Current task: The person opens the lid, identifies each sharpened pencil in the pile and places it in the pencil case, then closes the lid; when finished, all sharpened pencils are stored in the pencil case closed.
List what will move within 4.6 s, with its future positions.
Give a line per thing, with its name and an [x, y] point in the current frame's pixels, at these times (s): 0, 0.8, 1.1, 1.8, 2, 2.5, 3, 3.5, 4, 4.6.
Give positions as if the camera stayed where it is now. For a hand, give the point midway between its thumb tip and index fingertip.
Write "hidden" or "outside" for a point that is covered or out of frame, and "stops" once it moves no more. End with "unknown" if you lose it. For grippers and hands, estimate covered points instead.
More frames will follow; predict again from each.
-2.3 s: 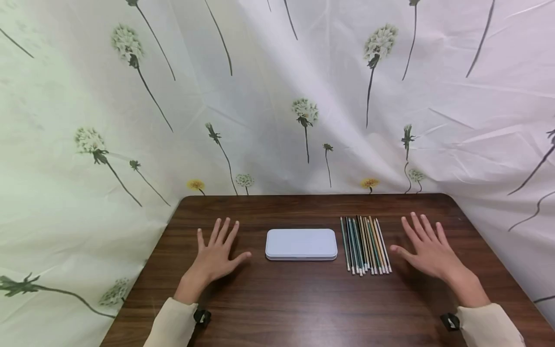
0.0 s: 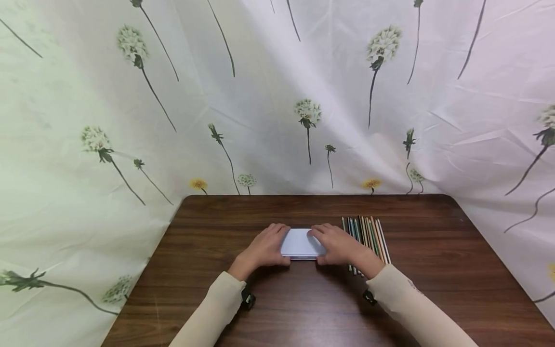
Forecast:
white hinged pencil case: [303, 243] [303, 242] [304, 242] [304, 234] stops
light blue pencil: [344, 227] [344, 227] [344, 227] [344, 227] [344, 227] [344, 227] [344, 227] [344, 227] [344, 227] [348, 251]
left hand: [279, 243] [280, 243] [276, 239] [266, 239] stops
right hand: [301, 246] [303, 243] [302, 242] [314, 208] [319, 203] [321, 206] [321, 206] [329, 207] [337, 227] [336, 240]

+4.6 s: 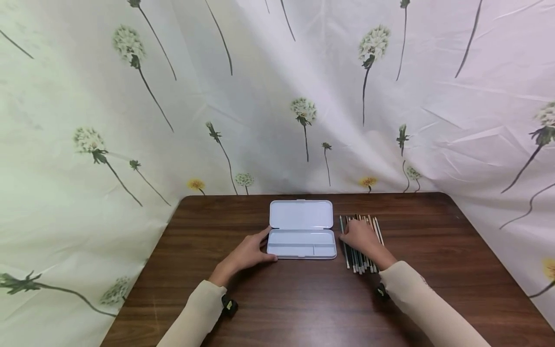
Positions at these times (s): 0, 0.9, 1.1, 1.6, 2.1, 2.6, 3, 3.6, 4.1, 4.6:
light blue pencil: [344, 242] [344, 228] [341, 222] [327, 215] [313, 220] [303, 231] [302, 239] stops
right hand: [334, 237] [333, 227] [330, 221] [315, 218] [299, 221] [292, 231] [290, 236] [286, 240] [292, 234] [321, 228]

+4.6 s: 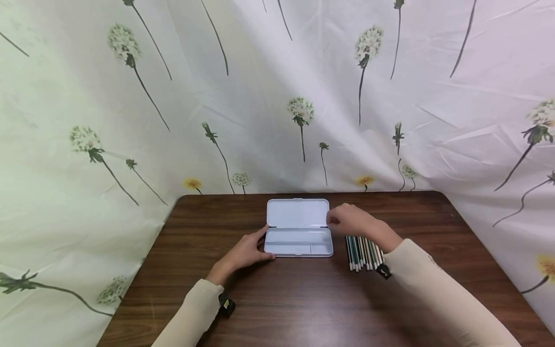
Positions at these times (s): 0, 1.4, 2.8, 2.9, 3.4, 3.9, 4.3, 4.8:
pale blue-white pencil: [382, 255] [381, 241] [369, 228] [366, 226] [350, 221] [332, 221] [315, 222] [302, 229]
right hand: [318, 227] [370, 242] [358, 231] [355, 229] [338, 223] [322, 222] [309, 222] [296, 230]

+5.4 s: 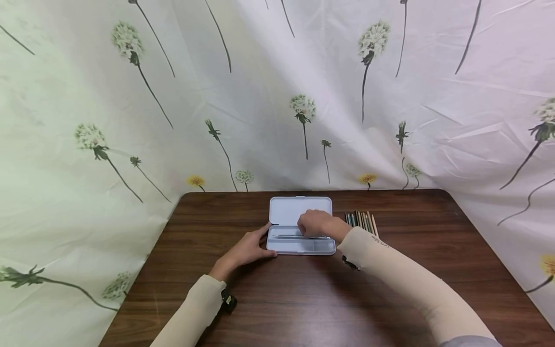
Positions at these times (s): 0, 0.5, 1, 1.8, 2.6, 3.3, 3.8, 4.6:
yellow pencil: [375, 227] [375, 227] [375, 227] [375, 227] [375, 227] [375, 227] [384, 240] [385, 237]
right hand: [292, 235] [293, 236] [300, 231] [338, 220] [367, 229] [373, 236] [373, 238] [376, 234]

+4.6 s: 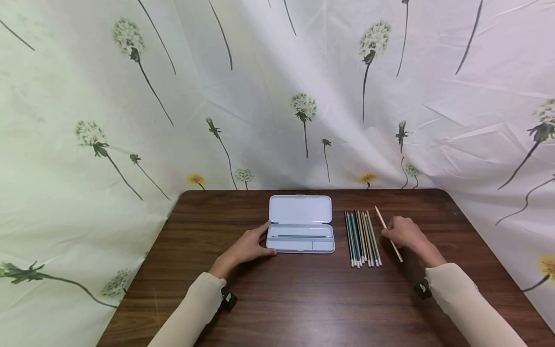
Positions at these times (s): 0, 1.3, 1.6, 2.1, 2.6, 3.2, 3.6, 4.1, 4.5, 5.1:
yellow pencil: [388, 233] [344, 212] [333, 213] [317, 215] [304, 221] [301, 231] stops
right hand: [375, 233] [336, 215] [327, 214] [308, 215] [296, 221] [289, 230] [291, 230] [292, 228] [311, 221] [338, 225]

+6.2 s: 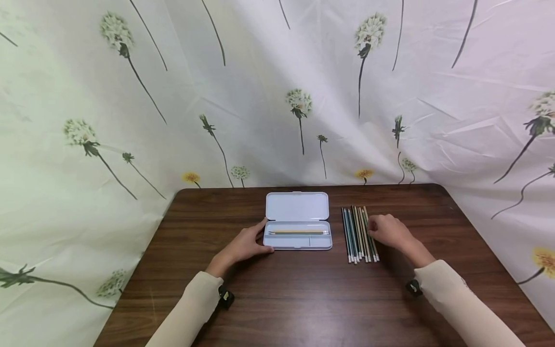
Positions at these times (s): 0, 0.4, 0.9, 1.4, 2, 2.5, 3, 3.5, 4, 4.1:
dark green pencil: [373, 239] [374, 238] [376, 236] [375, 230] [364, 217] [345, 209] [326, 210] [306, 215] [299, 223] [298, 224]
right hand: [357, 232] [357, 233] [361, 234] [362, 231] [351, 219] [334, 213] [316, 211] [297, 215] [288, 221] [287, 222]

